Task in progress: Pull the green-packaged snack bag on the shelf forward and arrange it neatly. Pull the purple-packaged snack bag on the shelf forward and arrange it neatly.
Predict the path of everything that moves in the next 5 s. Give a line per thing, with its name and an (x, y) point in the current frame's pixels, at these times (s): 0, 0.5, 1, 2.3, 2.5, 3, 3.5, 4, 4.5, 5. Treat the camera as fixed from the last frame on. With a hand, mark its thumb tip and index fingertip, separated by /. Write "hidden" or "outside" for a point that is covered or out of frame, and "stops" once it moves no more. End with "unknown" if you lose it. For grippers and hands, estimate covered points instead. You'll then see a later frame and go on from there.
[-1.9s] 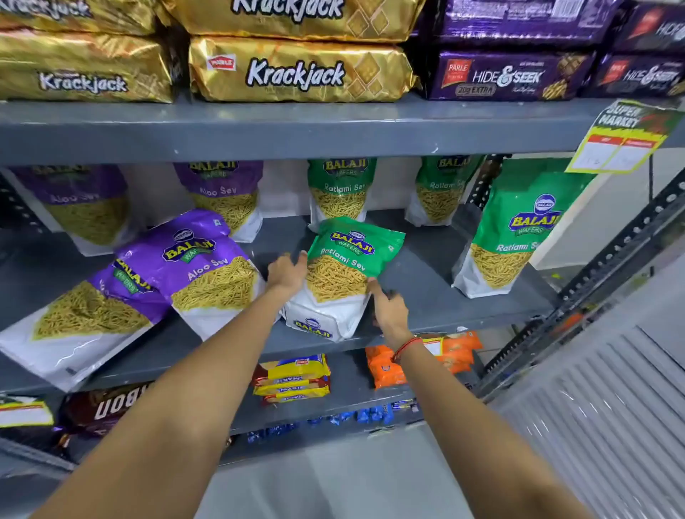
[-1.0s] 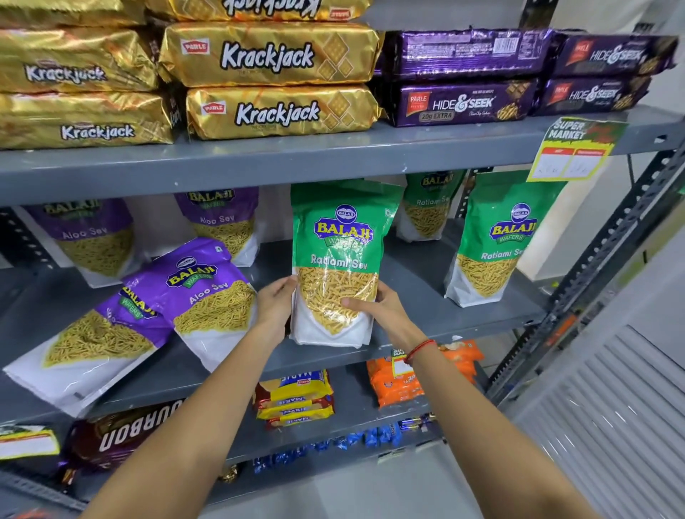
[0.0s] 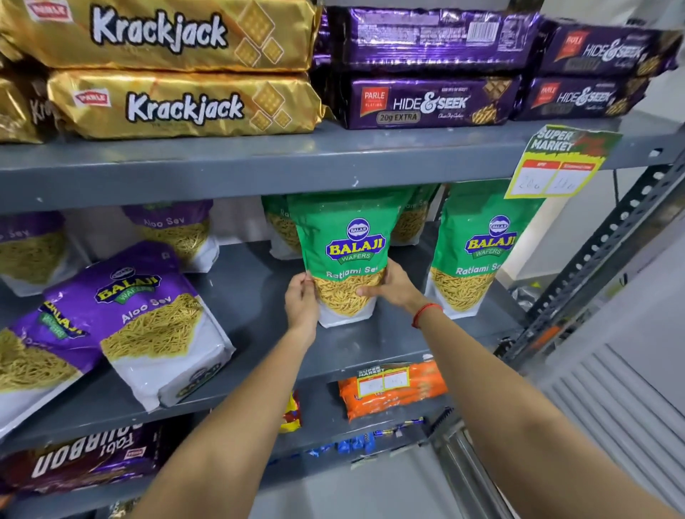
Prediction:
purple Balaji Aloo Sev bag: (144, 319) (144, 319) (146, 324) (183, 276) (185, 278) (184, 281) (169, 280) stops
purple Balaji Aloo Sev bag: (32, 358) (32, 358) (32, 358) (32, 358) (32, 358) (32, 358) (32, 358) outside outside outside
left hand: (307, 279)/(315, 276) (242, 281)/(243, 272) (149, 352)/(158, 363) (178, 337)/(171, 302) (188, 343)/(176, 309) (182, 350)/(173, 313) outside outside outside outside
right hand: (360, 296)/(364, 266) (335, 288)/(345, 287) (168, 334)/(186, 328) (203, 328)/(229, 293) (206, 331)/(236, 296) (200, 342)/(234, 310) (88, 378)/(108, 370) outside/(6, 386) outside/(21, 359) outside/(9, 343)

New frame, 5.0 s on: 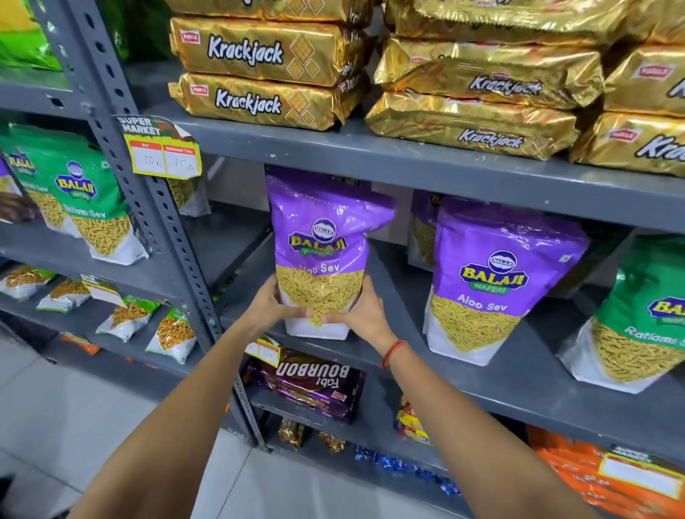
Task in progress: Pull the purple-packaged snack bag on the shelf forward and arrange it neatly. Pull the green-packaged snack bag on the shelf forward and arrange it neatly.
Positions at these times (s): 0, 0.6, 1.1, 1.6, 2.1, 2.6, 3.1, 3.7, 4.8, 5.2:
purple Balaji Aloo Sev bag: (495, 281) (495, 281) (495, 281) (495, 281) (495, 281) (495, 281) (495, 281) (471, 283) (447, 276) (447, 276)
purple Balaji Aloo Sev bag: (321, 255) (312, 250) (312, 248) (316, 246) (309, 249) (300, 249) (286, 248) stops
left hand: (313, 319)/(301, 282) (309, 297)/(296, 261) (313, 302)/(294, 271) (311, 304)/(295, 271) (297, 306)/(290, 282) (287, 305)/(284, 286) (386, 303)/(374, 291) (428, 341)/(422, 315) (542, 372)/(535, 349) (593, 382)/(572, 348)
right hand: (319, 318)/(348, 282) (311, 301)/(340, 276) (353, 208)/(352, 210) (347, 215)/(362, 202) (315, 309)/(332, 295) (308, 311)/(328, 300) (450, 345)/(481, 340) (449, 341)/(475, 324) (636, 376)/(672, 384) (641, 366)/(642, 349)

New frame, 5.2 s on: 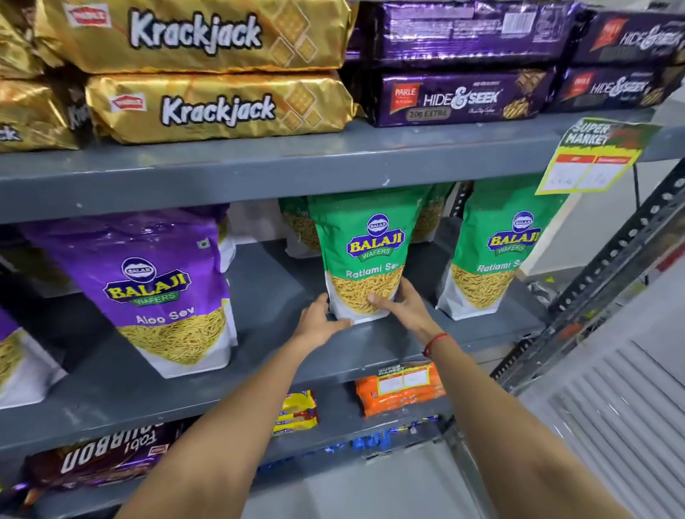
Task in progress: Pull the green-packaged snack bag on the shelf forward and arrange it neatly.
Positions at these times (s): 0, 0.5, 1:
green Balaji Ratlami Sev bag: (367, 257) (352, 268) (352, 275)
left hand: (352, 324)/(337, 299) (336, 335)/(322, 314) (338, 338)/(321, 317)
right hand: (367, 299)/(380, 278) (353, 322)/(369, 301) (353, 325)/(373, 301)

